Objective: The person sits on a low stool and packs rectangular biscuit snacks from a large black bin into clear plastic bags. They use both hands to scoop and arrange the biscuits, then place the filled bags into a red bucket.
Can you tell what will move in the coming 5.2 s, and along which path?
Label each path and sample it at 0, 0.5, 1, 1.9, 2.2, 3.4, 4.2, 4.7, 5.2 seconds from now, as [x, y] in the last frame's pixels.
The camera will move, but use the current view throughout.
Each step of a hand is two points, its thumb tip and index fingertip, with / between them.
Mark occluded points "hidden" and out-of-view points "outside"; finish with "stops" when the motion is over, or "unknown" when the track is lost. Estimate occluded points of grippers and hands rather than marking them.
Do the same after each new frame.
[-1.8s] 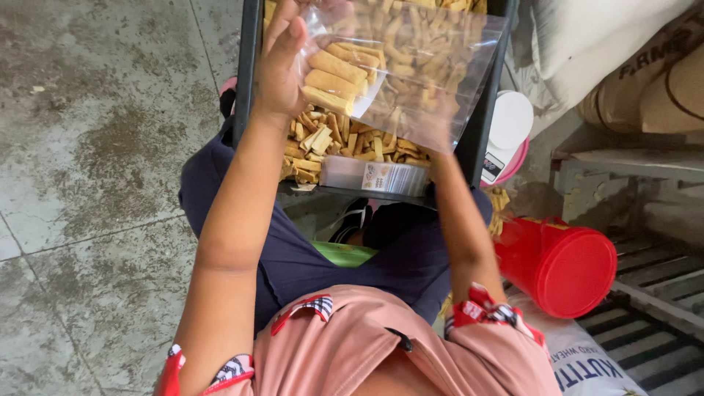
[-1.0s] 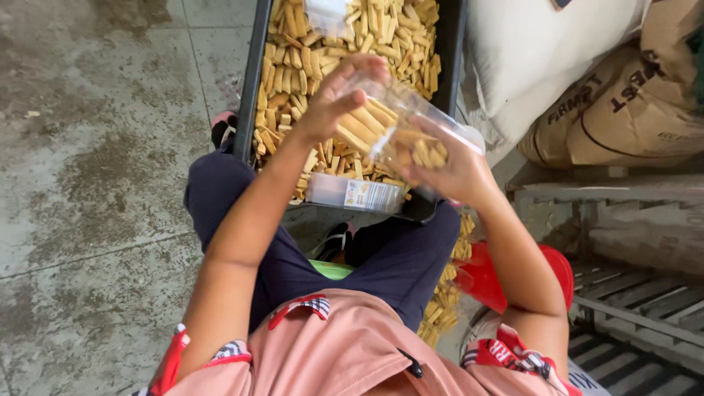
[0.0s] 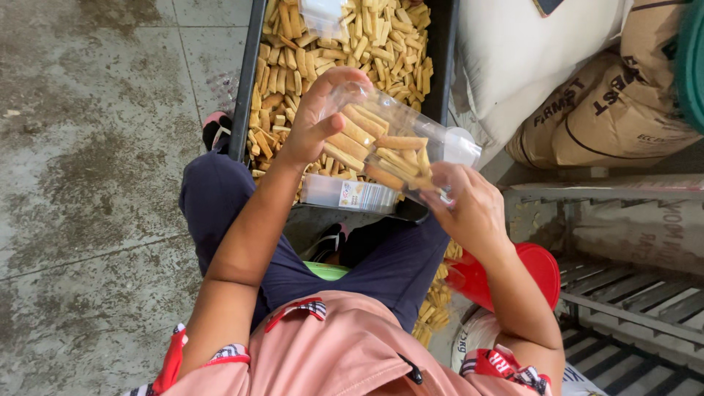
clear plastic bag of biscuits: [396, 145] [396, 153] [402, 156] [403, 150] [405, 154] [400, 153] [403, 155] [410, 171] [398, 147]
left hand: [343, 121]/[361, 84] [345, 115]/[367, 83] [347, 119]/[369, 88] [363, 120]/[377, 89] [360, 124]/[379, 96] [351, 122]/[370, 92] [352, 125]/[372, 95] [362, 141]/[388, 106] [345, 131]/[363, 90]
right hand: [426, 192]/[438, 171] [440, 180]/[441, 159] [433, 159]/[424, 143] [422, 162]/[416, 145] [421, 159]/[420, 149] [411, 178]/[410, 155] [411, 178]/[415, 169] [384, 194]/[368, 175] [422, 163]/[425, 152]

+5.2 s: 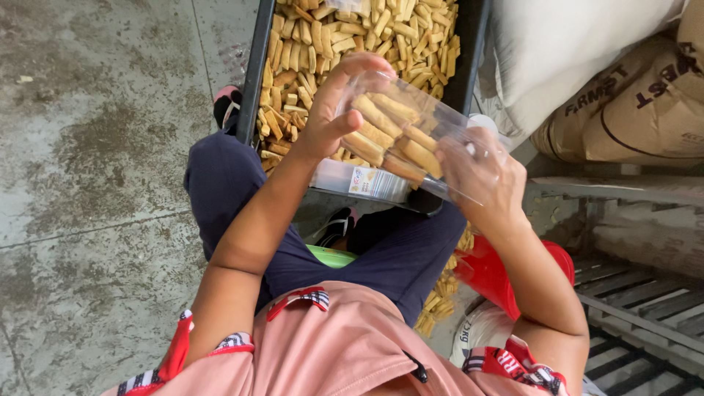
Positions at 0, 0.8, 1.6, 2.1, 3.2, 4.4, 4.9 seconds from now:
clear plastic bag of biscuits: [418, 137] [431, 156] [442, 163] [443, 160] [432, 152] [436, 157] [425, 144]
handful of biscuits: [414, 152] [424, 168] hidden hidden hidden hidden hidden
left hand: [363, 117]/[385, 72] [372, 145]/[397, 84] [390, 166]/[418, 101] [397, 140]/[413, 93] [383, 127]/[401, 87] [394, 141]/[417, 100] [373, 113]/[396, 83]
right hand: [441, 156]/[446, 144] [450, 154]/[456, 147] [449, 153]/[455, 143] [441, 152]/[446, 128] [432, 179]/[441, 155] [432, 155]/[426, 128] [431, 172]/[439, 150]

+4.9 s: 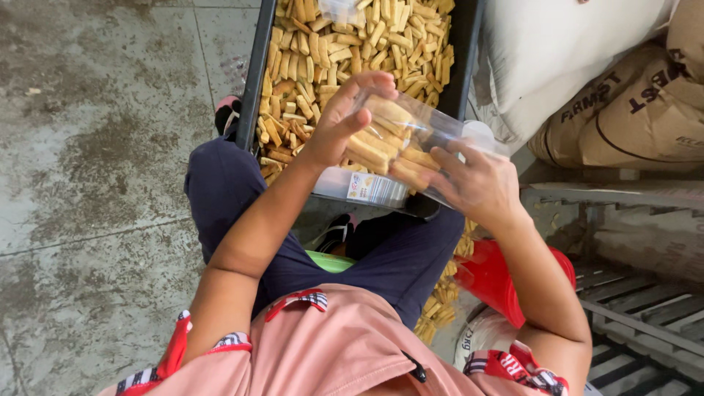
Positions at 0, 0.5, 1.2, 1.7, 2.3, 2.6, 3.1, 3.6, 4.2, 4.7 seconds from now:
clear plastic bag of biscuits: [420, 145] [419, 148] [428, 164] [427, 164] [417, 143] [418, 146] [419, 141] [422, 157] [416, 147] [406, 147]
left hand: [367, 116]/[390, 87] [371, 117]/[394, 84] [378, 128]/[407, 97] [381, 131]/[408, 102] [370, 113]/[394, 86] [367, 113]/[391, 86] [371, 113]/[391, 85] [376, 126]/[402, 96] [365, 109]/[394, 94] [370, 95]/[390, 82]
right hand: [427, 173]/[435, 151] [443, 163]/[438, 152] [405, 181]/[404, 143] [404, 180]/[398, 140] [416, 188]/[421, 165] [423, 177]/[428, 159] [431, 158]/[424, 142] [412, 173]/[404, 149] [409, 167]/[405, 141] [421, 172]/[413, 152]

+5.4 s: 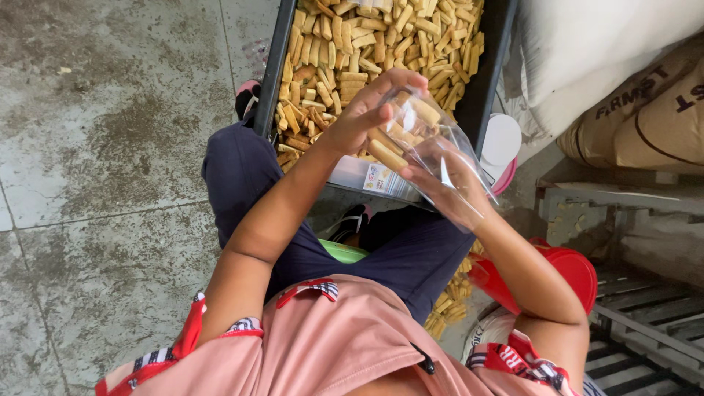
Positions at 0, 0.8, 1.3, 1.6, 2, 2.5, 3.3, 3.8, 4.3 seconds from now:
clear plastic bag of biscuits: [427, 152] [421, 138] [409, 49] [416, 51] [409, 51] [413, 53] [404, 40] [400, 24] [400, 25]
left hand: [388, 113]/[419, 87] [373, 95]/[403, 75] [317, 10]/outside [321, 1]/outside [322, 4]/outside [325, 4]/outside outside outside outside
right hand: [402, 171]/[408, 150] [428, 195]/[431, 182] [391, 114]/[396, 108] [403, 120]/[404, 115] [406, 131]/[409, 123] [376, 116]/[379, 116] [398, 77]/[409, 58] [421, 111]/[421, 107] [401, 80]/[405, 76]

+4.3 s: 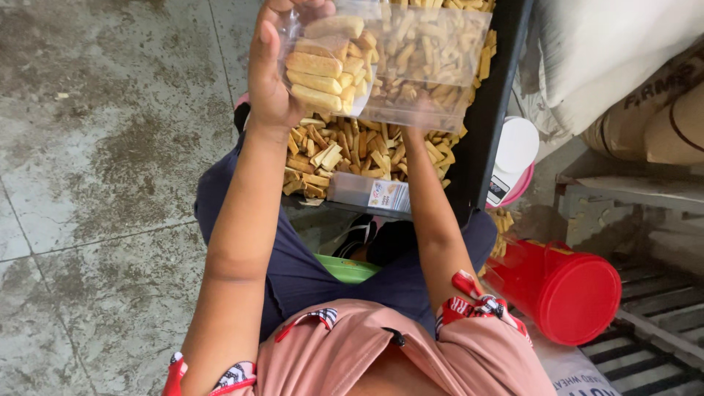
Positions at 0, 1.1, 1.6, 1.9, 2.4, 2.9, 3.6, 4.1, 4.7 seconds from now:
clear plastic bag of biscuits: [382, 64] [394, 103] [404, 152] [412, 168] [416, 187] [406, 183] [419, 183] [425, 195] [416, 168]
handful of biscuits: hidden [324, 182] [447, 170] [431, 179] [424, 200] [399, 200] [406, 202] [402, 204] [416, 185]
left hand: [261, 37]/[306, 16] [280, 55]/[326, 26] [344, 105]/[382, 81] [350, 113]/[392, 85] [355, 129]/[407, 112] [337, 126]/[389, 104] [339, 134]/[394, 98] [349, 144]/[405, 111] [333, 131]/[386, 94]
right hand: [406, 81]/[411, 76] [320, 186]/[318, 178] [434, 177]/[432, 157] [418, 192]/[422, 174] [393, 200]/[393, 179] [403, 211]/[397, 181] [403, 194]/[410, 155] [395, 181]/[388, 150] [427, 198]/[438, 175]

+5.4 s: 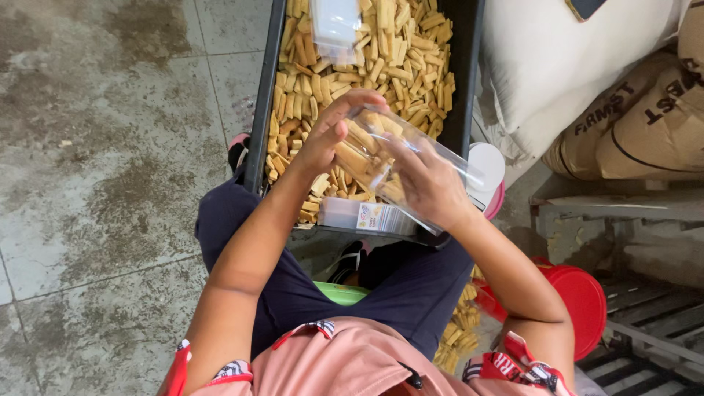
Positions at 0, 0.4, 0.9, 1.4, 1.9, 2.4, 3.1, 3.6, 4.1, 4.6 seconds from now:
clear plastic bag of biscuits: [401, 163] [398, 158] [332, 75] [328, 60] [329, 55] [326, 62] [329, 60] [330, 58] [330, 60] [335, 68]
handful of biscuits: hidden hidden hidden hidden [411, 54] hidden hidden [407, 45] [413, 51] [387, 70]
left hand: [341, 130]/[379, 107] [340, 117]/[376, 102] [236, 65]/[269, 39] [226, 55]/[261, 34] [224, 52]/[260, 32] [224, 56]/[259, 36] [228, 55]/[261, 37] [229, 55]/[262, 36] [228, 53]/[262, 36] [236, 58]/[269, 41]
right hand: [396, 166]/[385, 139] [399, 155]/[379, 125] [387, 86]/[385, 79] [385, 61]/[388, 63] [408, 50]/[402, 59] [375, 44]/[380, 59] [381, 55]/[385, 49] [394, 48]/[404, 47] [399, 58]/[405, 51] [382, 69]/[387, 63]

